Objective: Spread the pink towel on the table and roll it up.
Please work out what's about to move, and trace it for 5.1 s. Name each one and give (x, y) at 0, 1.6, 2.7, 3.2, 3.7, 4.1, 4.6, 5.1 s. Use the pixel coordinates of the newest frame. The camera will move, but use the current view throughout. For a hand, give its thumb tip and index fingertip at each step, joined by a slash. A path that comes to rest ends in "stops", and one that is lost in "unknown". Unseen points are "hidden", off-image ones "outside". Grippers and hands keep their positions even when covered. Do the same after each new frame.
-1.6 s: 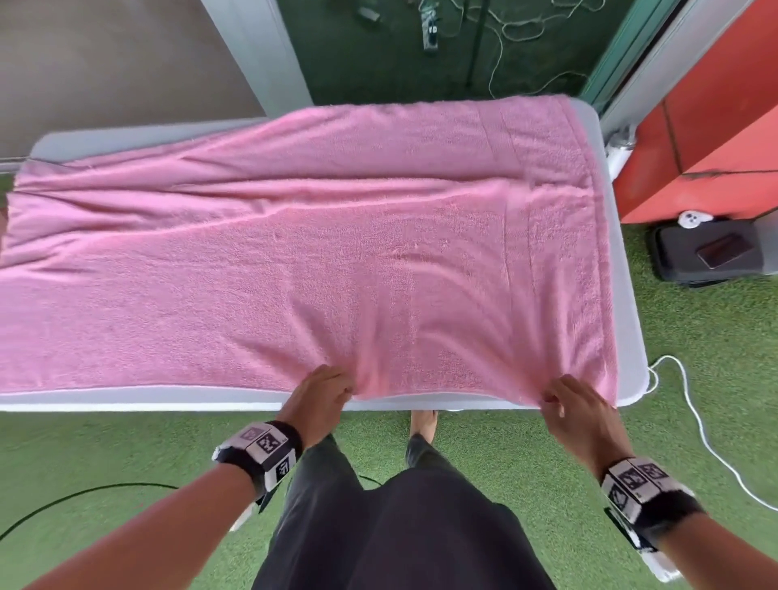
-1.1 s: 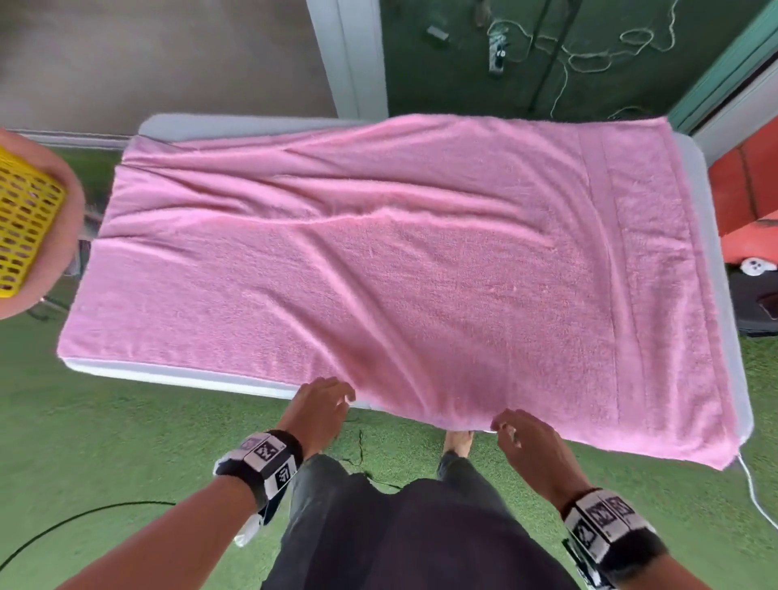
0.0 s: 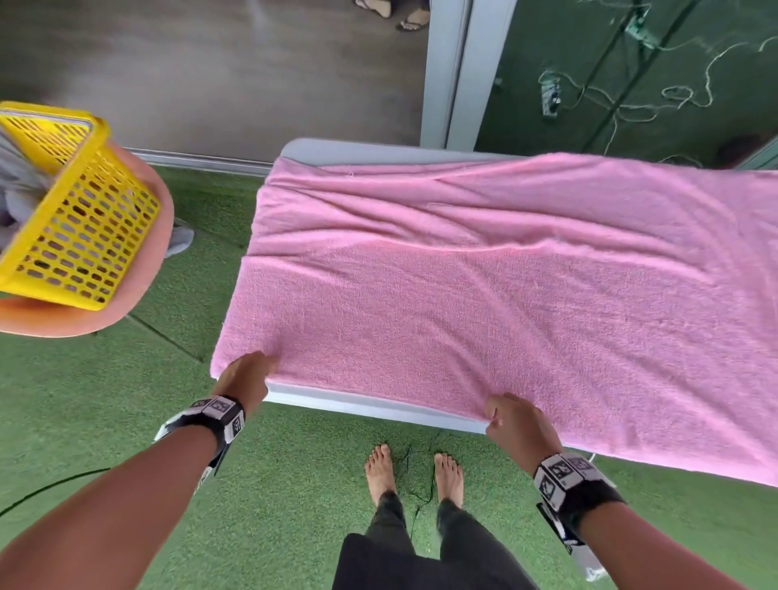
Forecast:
pink towel: (511, 292) (422, 82) (422, 82) (422, 82) (422, 82) (399, 155) (426, 165) (423, 205)

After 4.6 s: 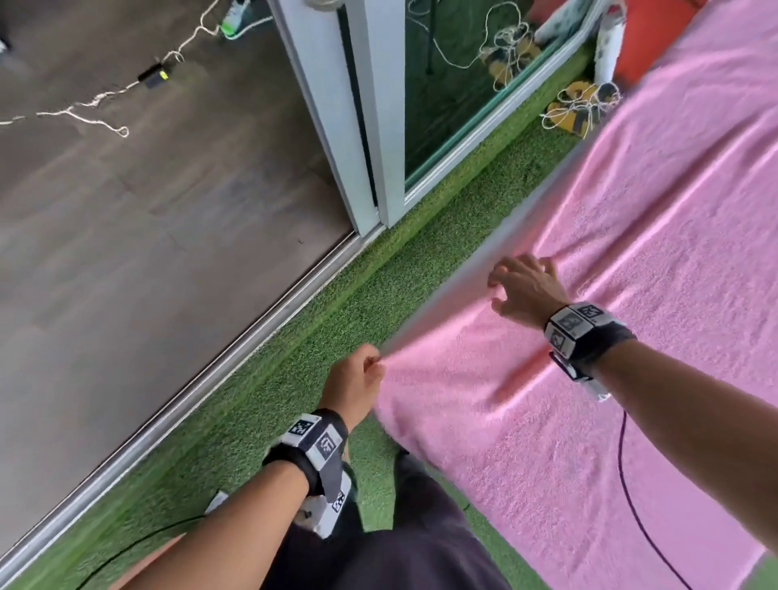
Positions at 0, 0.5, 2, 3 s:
pink towel: (650, 292) (606, 310) (582, 290) (582, 290)
left hand: (380, 365)/(381, 364) (360, 363)/(354, 360) unknown
right hand: (494, 300)/(490, 287) (515, 183)/(506, 181) unknown

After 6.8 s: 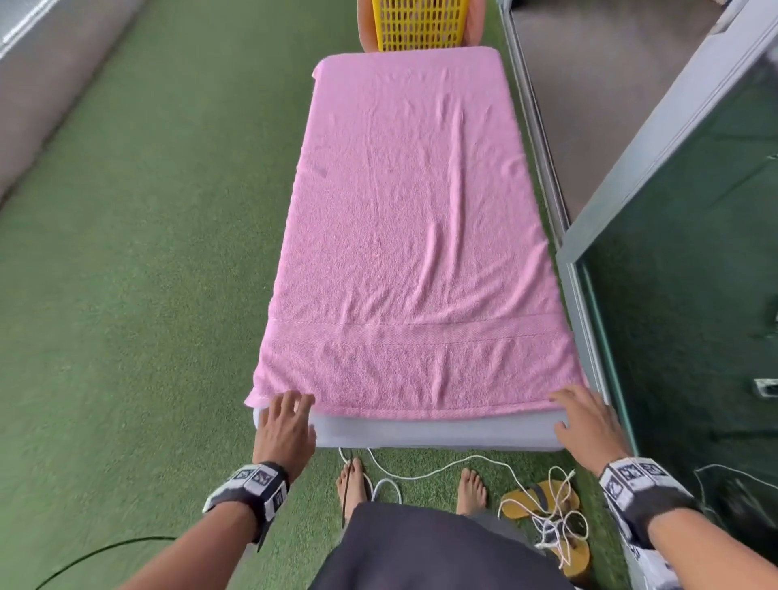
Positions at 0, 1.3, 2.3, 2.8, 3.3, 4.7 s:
left hand: (301, 420)/(303, 392) (249, 424)/(269, 418) (287, 455)/(288, 428) (268, 426)/(279, 413) (267, 413)/(271, 402) (273, 414)/(284, 410)
right hand: (559, 426)/(546, 402) (560, 437)/(556, 444) (563, 454)/(556, 436) (575, 431)/(561, 420) (575, 420)/(570, 420) (572, 424)/(556, 417)

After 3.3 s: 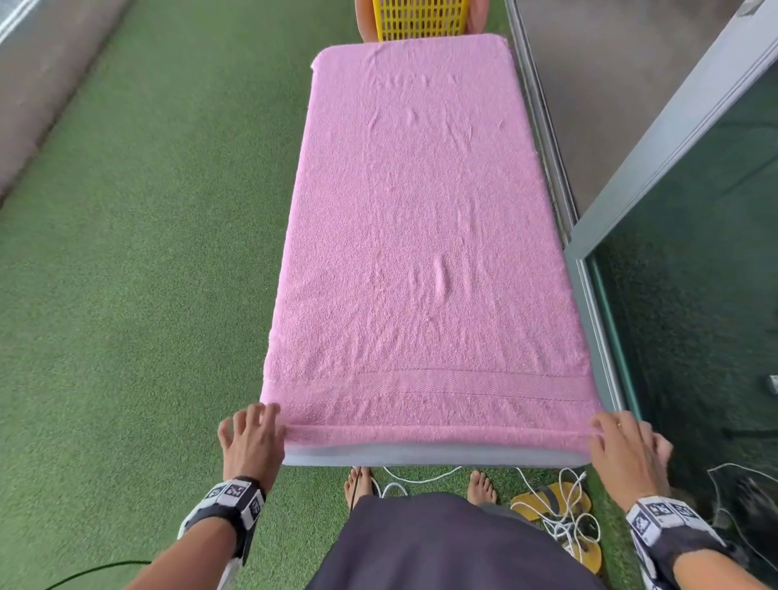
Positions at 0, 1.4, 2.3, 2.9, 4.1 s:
left hand: (275, 432)/(278, 420) (280, 432)/(292, 428) (292, 413)/(301, 424) (282, 429)/(299, 412) (280, 427)/(299, 397)
right hand: (598, 436)/(592, 436) (594, 440)/(577, 432) (581, 413)/(578, 434) (581, 436)/(567, 416) (574, 405)/(566, 401)

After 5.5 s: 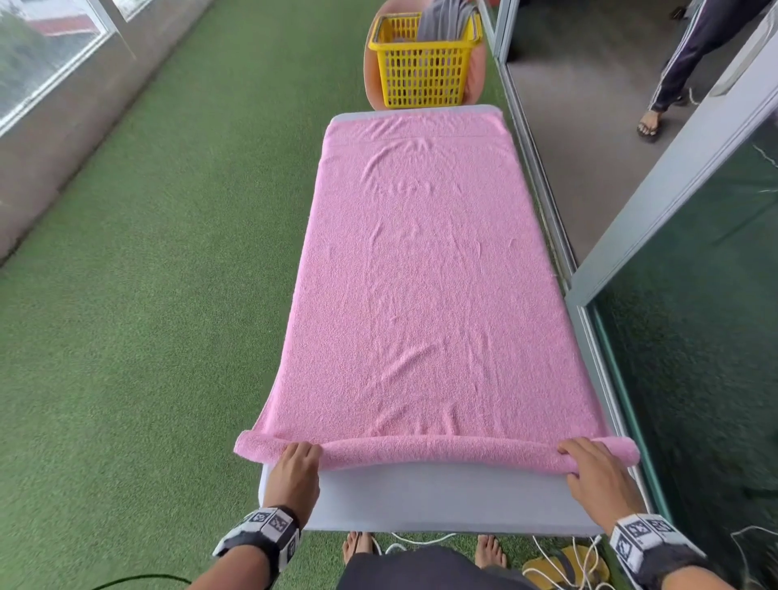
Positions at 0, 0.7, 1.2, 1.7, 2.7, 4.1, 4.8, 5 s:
pink towel: (428, 298) (425, 307) (429, 314) (429, 322) (426, 317) (434, 344) (432, 355) (432, 352)
left hand: (301, 497)/(316, 477) (283, 484)/(307, 453) (312, 481)/(315, 458) (307, 496)/(318, 453) (335, 470)/(326, 435) (336, 484)/(349, 473) (320, 526)/(323, 508) (318, 479)/(321, 471)
right hand: (575, 484)/(558, 460) (582, 497)/(561, 460) (550, 472)/(548, 452) (545, 495)/(539, 449) (538, 457)/(533, 420) (562, 486)/(548, 457) (553, 527)/(542, 498) (563, 474)/(545, 454)

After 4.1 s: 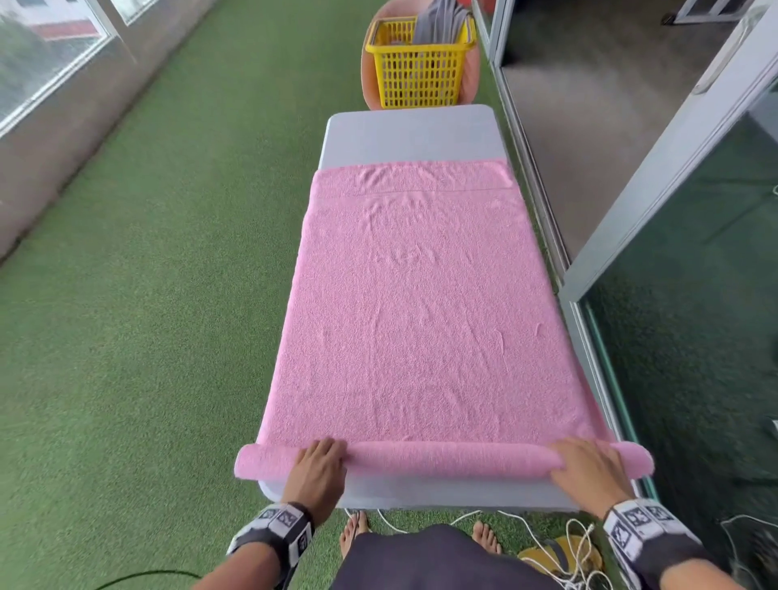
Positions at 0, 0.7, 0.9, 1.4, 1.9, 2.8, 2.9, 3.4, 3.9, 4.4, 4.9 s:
pink towel: (428, 328) (426, 340) (425, 335) (425, 344) (426, 335) (424, 339) (426, 345) (425, 350) (431, 352) (429, 359) (427, 359)
left hand: (333, 460)/(345, 451) (318, 502)/(320, 485) (316, 455)/(319, 451) (308, 537)/(315, 481) (326, 472)/(316, 432) (320, 494)/(317, 446) (315, 512)/(317, 463) (312, 445)/(313, 420) (336, 495)/(343, 476) (316, 454)/(322, 433) (324, 457)/(319, 434)
right hand: (550, 462)/(538, 436) (541, 502)/(532, 474) (551, 450)/(534, 432) (553, 537)/(544, 482) (539, 480)/(539, 436) (540, 495)/(541, 439) (542, 515)/(540, 459) (545, 463)/(537, 430) (584, 497)/(569, 464) (563, 458)/(545, 441) (554, 464)/(538, 432)

